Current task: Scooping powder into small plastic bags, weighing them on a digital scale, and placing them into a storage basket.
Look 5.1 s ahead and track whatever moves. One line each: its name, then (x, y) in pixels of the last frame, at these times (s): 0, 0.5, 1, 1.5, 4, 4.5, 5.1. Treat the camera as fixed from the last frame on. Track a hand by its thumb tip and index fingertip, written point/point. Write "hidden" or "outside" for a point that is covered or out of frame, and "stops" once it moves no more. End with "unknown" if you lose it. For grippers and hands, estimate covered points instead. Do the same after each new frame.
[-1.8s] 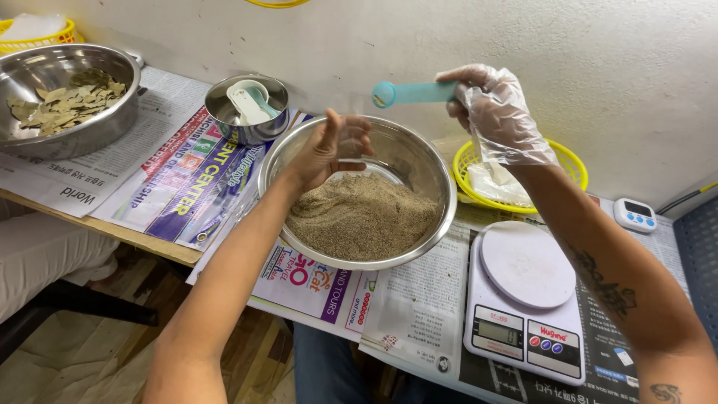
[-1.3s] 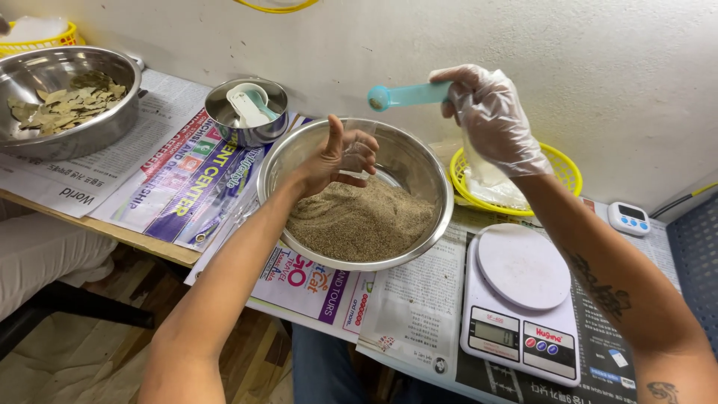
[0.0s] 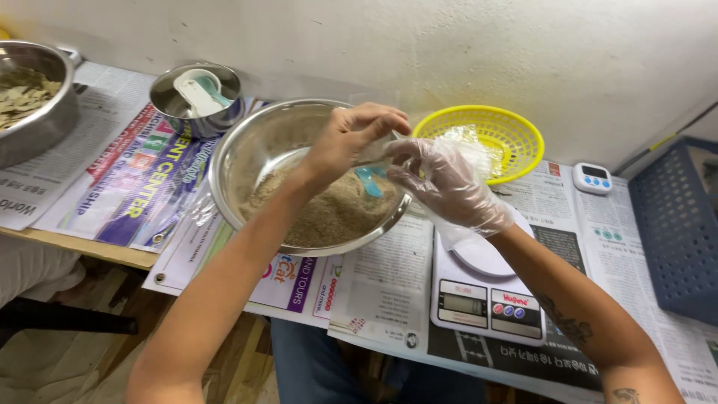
small clear plastic bag: (384, 146) (487, 173) (510, 186) (496, 206) (486, 205) (490, 204) (493, 206)
left hand: (397, 120)/(406, 127) (493, 192)/(493, 164) (494, 208)/(490, 185) (490, 214)/(481, 210) (456, 383)/(466, 370) unknown
right hand: (388, 172)/(387, 161) (479, 188)/(481, 183) (528, 189)/(524, 182) (500, 210)/(498, 204) (496, 212)/(497, 210) (497, 211)/(497, 208) (503, 213)/(509, 205)

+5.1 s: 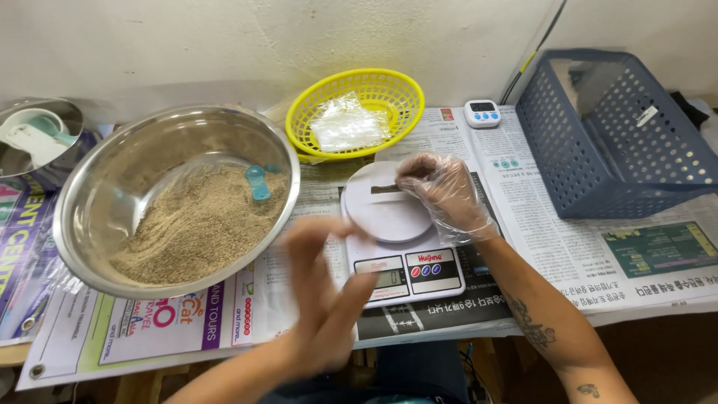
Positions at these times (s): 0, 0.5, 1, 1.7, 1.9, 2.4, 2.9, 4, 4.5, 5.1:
small clear plastic bag: (385, 180) (389, 174) (379, 181) (384, 184) (386, 189) (385, 191) (384, 186) (380, 190) (379, 194) (375, 197)
left hand: (345, 287)/(331, 255) (379, 184)/(372, 153) (370, 182)/(368, 184) (378, 194)/(371, 179) (382, 200)/(373, 180) (375, 193)/(365, 171) (369, 183)/(358, 170) (369, 188)/(348, 174) (376, 201)/(352, 175) (365, 194)/(361, 188)
right hand: (396, 184)/(399, 175) (394, 175)/(397, 167) (383, 186)/(385, 182) (387, 190)/(388, 174) (388, 183)/(389, 175) (396, 190)/(395, 172) (407, 174)/(410, 166) (392, 190)/(389, 189) (396, 179)/(395, 179) (398, 180)/(394, 180)

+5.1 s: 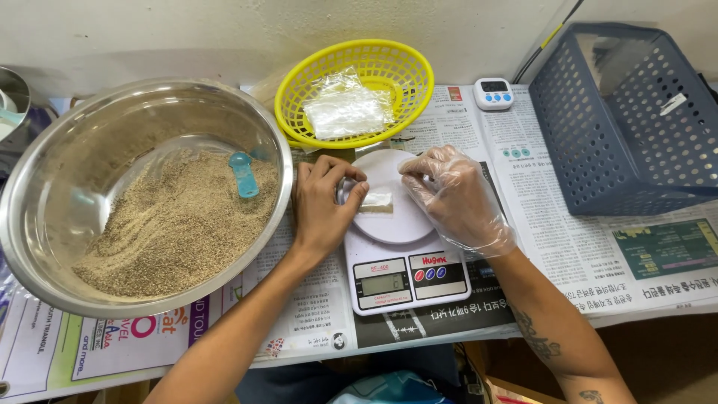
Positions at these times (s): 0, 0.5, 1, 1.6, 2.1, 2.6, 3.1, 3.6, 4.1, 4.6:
small clear plastic bag: (377, 191) (381, 197) (390, 178) (425, 151) (593, 67) (681, 63) (653, 70) (631, 71) (602, 91) (596, 92)
left hand: (366, 186)/(362, 179) (380, 186)/(373, 186) (387, 174)/(382, 171) (415, 158)/(415, 144) (576, 85)/(587, 69) (703, 32)/(704, 27) (648, 53)/(659, 55) (594, 63)/(609, 63) (608, 52)/(630, 45) (618, 52)/(627, 49)
right hand: (405, 174)/(401, 174) (396, 188)/(399, 169) (397, 181)/(395, 171) (411, 168)/(413, 158) (579, 100)/(579, 100) (687, 87)/(690, 75) (687, 66)/(682, 76) (635, 110)/(604, 102) (611, 117)/(597, 113) (596, 118)/(602, 105)

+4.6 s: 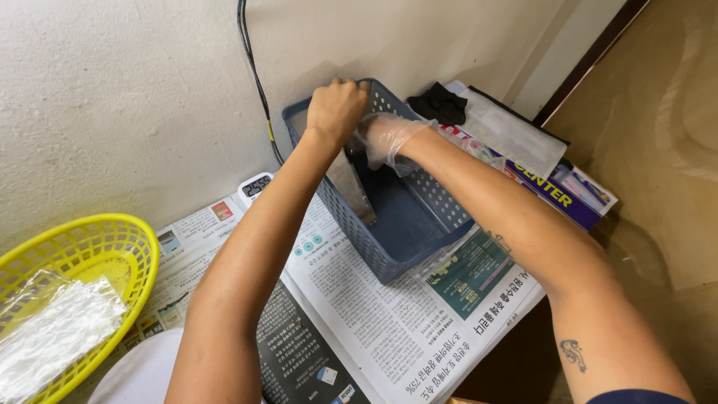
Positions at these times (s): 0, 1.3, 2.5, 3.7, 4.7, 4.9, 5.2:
left hand: (350, 101)/(357, 95) (199, 290)/(159, 249) (22, 344)/(13, 321) outside outside outside outside
right hand: (370, 164)/(370, 148) (230, 264)/(217, 253) (84, 331)/(74, 290) outside outside outside outside

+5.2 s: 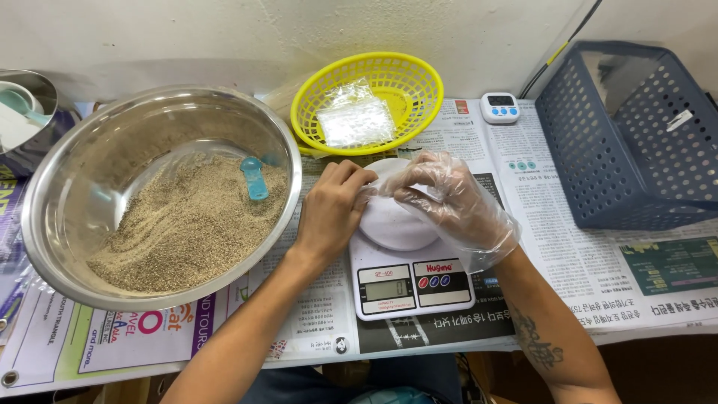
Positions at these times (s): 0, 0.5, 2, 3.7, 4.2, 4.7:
light blue measuring scoop: (255, 180) (255, 180) (255, 180) (255, 180) (256, 170) (246, 160)
small clear plastic bag: (376, 193) (377, 198) (382, 206) (83, 84) (115, 120) (122, 121)
left hand: (371, 193)/(373, 181) (366, 193)/(373, 184) (375, 205)/(376, 185) (73, 94)/(63, 89) (101, 130)/(96, 124) (110, 129)/(107, 127)
right hand: (390, 191)/(386, 196) (375, 206)/(369, 205) (369, 234)/(348, 200) (246, 216)/(237, 189) (242, 173)/(252, 173) (262, 144)/(273, 146)

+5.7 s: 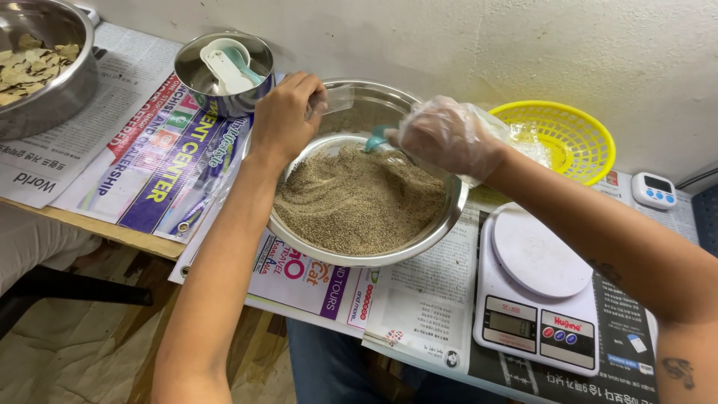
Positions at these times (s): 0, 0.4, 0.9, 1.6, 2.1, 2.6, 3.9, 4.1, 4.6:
light blue measuring scoop: (378, 138) (413, 158) (371, 135) (351, 134) (413, 170) (443, 145) (378, 80) (380, 84) (374, 84)
small clear plastic bag: (334, 100) (333, 102) (337, 115) (338, 115) (343, 129) (346, 132) stops
left hand: (321, 106)/(322, 101) (323, 110)/(322, 104) (323, 117)/(321, 112) (321, 120)/(321, 115) (329, 126)/(328, 121) (331, 134)/(327, 129) (364, 114)/(371, 136) stops
right hand: (390, 132)/(422, 153) (432, 151)/(458, 152) (396, 132)/(411, 150) (404, 136)/(408, 141) (440, 166)/(429, 163) (490, 137)/(461, 132) (431, 67)/(407, 64) (433, 67)/(409, 67) (426, 72)/(400, 72)

